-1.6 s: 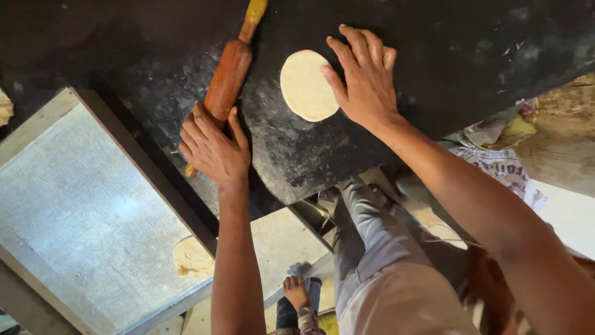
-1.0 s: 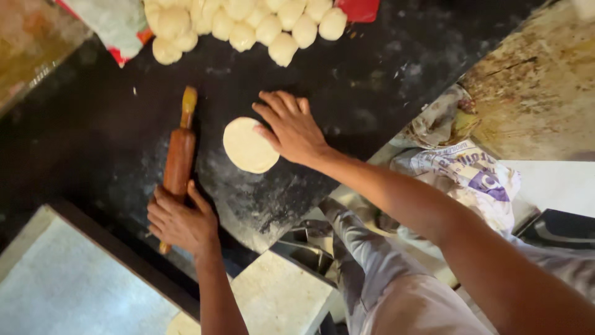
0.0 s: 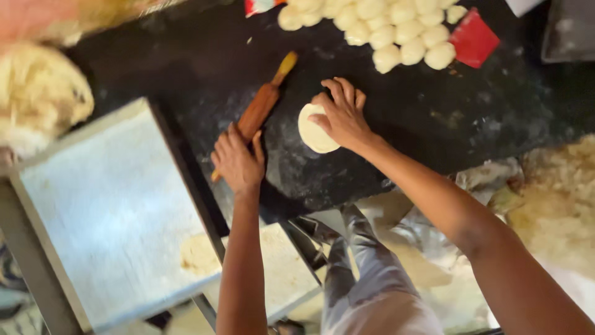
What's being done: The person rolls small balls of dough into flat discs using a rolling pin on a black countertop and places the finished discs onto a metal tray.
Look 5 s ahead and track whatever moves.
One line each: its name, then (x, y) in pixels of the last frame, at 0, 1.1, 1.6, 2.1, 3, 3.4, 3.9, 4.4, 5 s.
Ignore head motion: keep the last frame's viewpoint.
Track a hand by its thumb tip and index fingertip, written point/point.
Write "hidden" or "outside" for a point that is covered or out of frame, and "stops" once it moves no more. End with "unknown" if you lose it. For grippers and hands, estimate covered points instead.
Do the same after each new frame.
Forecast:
wooden rolling pin: (256, 114) (234, 138) (237, 145) (236, 147) (235, 149) (239, 143) (206, 144) (204, 126) (213, 118)
flat dough disc: (319, 128) (150, 199) (170, 200) (173, 196) (167, 194) (156, 186) stops
piece of dough: (386, 59) (386, 59) (386, 59) (386, 59) (386, 59) (386, 59) (386, 59) (285, 40) (276, 92)
left hand: (255, 131)/(227, 122) (241, 170)/(226, 165) (244, 178)/(229, 172) (239, 172)/(221, 168) (241, 166)/(214, 161) (247, 173)/(220, 159) (217, 161)/(187, 156) (216, 142)/(186, 142) (223, 137)/(192, 137)
right hand: (312, 116)/(314, 97) (146, 219)/(173, 197) (150, 197)/(147, 187) (151, 195)/(140, 191) (173, 258)/(158, 215) (122, 218)/(128, 196) (248, 89)/(264, 90) (297, 54)/(285, 58) (285, 103)/(271, 61)

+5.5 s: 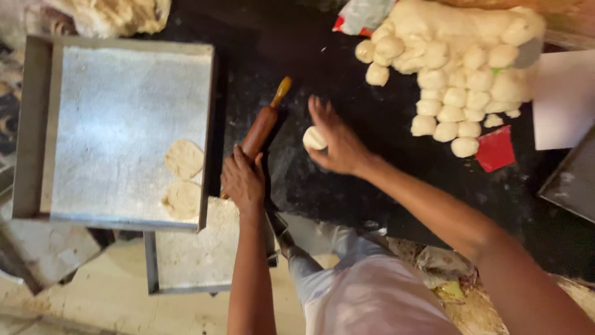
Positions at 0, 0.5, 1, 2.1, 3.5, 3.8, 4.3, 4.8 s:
wooden rolling pin: (257, 136) (260, 137) (291, 140) (246, 149) (245, 142) (238, 142) (244, 140) (236, 156)
piece of dough: (314, 139) (313, 143) (311, 140) (306, 159) (175, 121) stops
piece of dough: (377, 74) (377, 74) (377, 74) (377, 74) (377, 74) (358, 70) (321, 135) (300, 159)
left hand: (259, 153)/(234, 144) (262, 155)/(237, 145) (289, 150)/(266, 133) (247, 163)/(223, 158) (245, 157)/(228, 160) (242, 155)/(218, 149) (246, 155)/(222, 149) (240, 174)/(213, 168)
right hand: (309, 146)/(314, 99) (314, 172)/(312, 119) (335, 112)/(327, 105) (287, 154)/(294, 156) (272, 115)/(282, 132) (350, 91)/(356, 74) (325, 151)/(316, 134) (307, 178)/(307, 140)

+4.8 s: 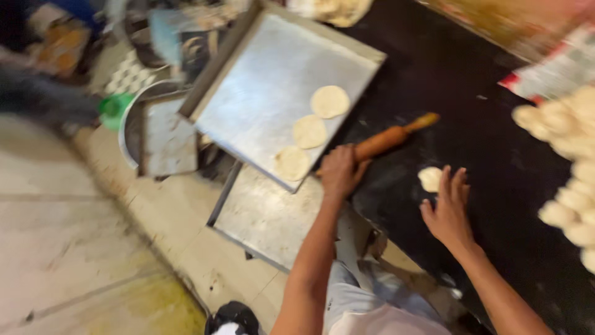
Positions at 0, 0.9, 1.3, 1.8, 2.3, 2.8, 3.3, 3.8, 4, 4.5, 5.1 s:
wooden rolling pin: (377, 145) (386, 136) (394, 136) (416, 138) (428, 173) (406, 178) (395, 144) (400, 151) (396, 150) (420, 147) (416, 148)
piece of dough: (430, 179) (452, 174) (458, 181) (449, 181) (442, 182) (448, 178) (436, 169) (367, 60) (361, 66) (381, 69) (379, 70)
left hand: (370, 161)/(352, 144) (384, 151)/(367, 133) (389, 150)/(371, 133) (410, 150)/(392, 133) (429, 176)/(411, 153) (393, 183)/(391, 159) (384, 158)/(373, 138) (389, 164)/(377, 144) (387, 163)/(375, 144) (397, 167)/(389, 146) (394, 167)/(385, 145)
right hand: (425, 198)/(448, 167) (444, 179)/(451, 149) (469, 156)/(500, 117) (438, 182)/(444, 172) (480, 172)/(480, 182) (478, 187)/(488, 178) (428, 146)/(425, 153) (378, 41)/(376, 46) (364, 56)/(368, 57) (345, 84)/(384, 68) (348, 64)/(370, 54)

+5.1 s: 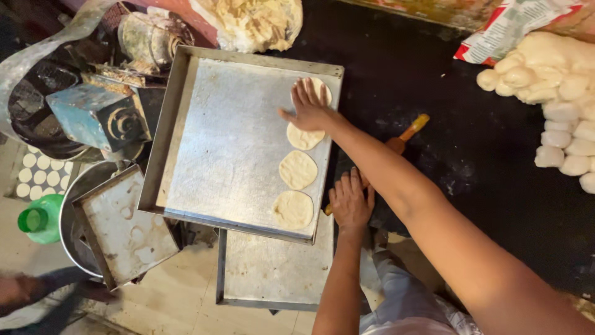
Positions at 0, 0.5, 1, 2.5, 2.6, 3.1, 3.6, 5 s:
wooden rolling pin: (383, 158) (362, 161) (370, 159) (376, 157) (377, 155) (380, 157) (430, 167) (379, 156)
piece of dough: (311, 94) (328, 93) stops
piece of dough: (519, 77) (519, 77) (538, 75) (430, 161) (442, 171) (449, 176) (442, 179) (312, 208)
left hand: (371, 185)/(353, 167) (361, 175)/(340, 165) (369, 176)/(348, 163) (373, 176)/(355, 162) (375, 174)/(356, 161) (378, 174)/(358, 161) (421, 181)/(400, 159) (372, 182)/(355, 169)
right hand: (279, 101)/(294, 80) (433, 99)/(435, 120) (522, 91)/(522, 72) (442, 168)/(424, 156) (440, 183)/(430, 155) (452, 176)/(451, 122) (480, 142)/(477, 138) (317, 199)/(312, 197)

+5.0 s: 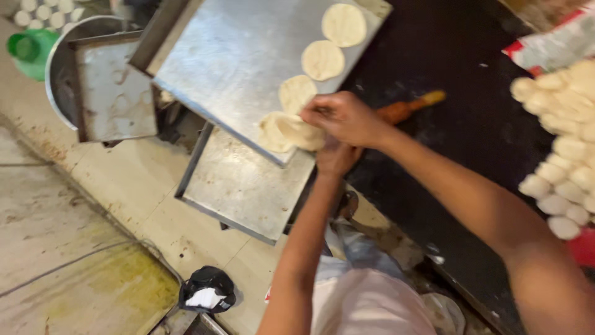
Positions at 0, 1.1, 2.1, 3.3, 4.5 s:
wooden rolling pin: (383, 117) (371, 117) (390, 98) (395, 101) (355, 119)
piece of dough: (297, 131) (248, 112) stops
piece of dough: (522, 89) (522, 89) (426, 133) (435, 145) (416, 144)
left hand: (363, 141)/(354, 121) (366, 132)/(350, 111) (374, 117)/(370, 92) (379, 123)/(373, 93) (346, 137)/(333, 117)
right hand: (306, 121)/(302, 119) (458, 100)/(467, 92) (440, 142)/(443, 118) (389, 180)/(425, 140) (427, 129)/(447, 115)

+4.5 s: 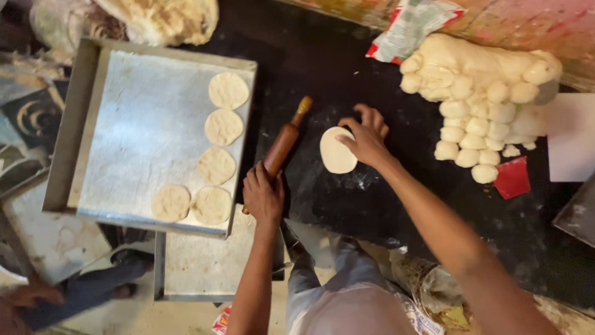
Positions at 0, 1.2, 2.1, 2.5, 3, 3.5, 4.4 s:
wooden rolling pin: (279, 153) (301, 151) (288, 140) (292, 135) (291, 134) (295, 136) (295, 141)
piece of dough: (337, 150) (165, 170) (192, 143) stops
piece of dough: (410, 83) (410, 83) (358, 133) (355, 104) (348, 114) (348, 149) (338, 158)
left hand: (280, 171)/(259, 160) (290, 177)/(278, 161) (287, 157)/(268, 147) (290, 153)/(270, 141) (289, 153)/(269, 139) (292, 152)/(273, 139) (293, 155)/(271, 148)
right hand: (341, 133)/(349, 116) (190, 208)/(182, 172) (360, 148)/(357, 126) (354, 117)/(348, 106) (353, 129)/(341, 116) (322, 179)/(335, 143) (337, 165)/(339, 153)

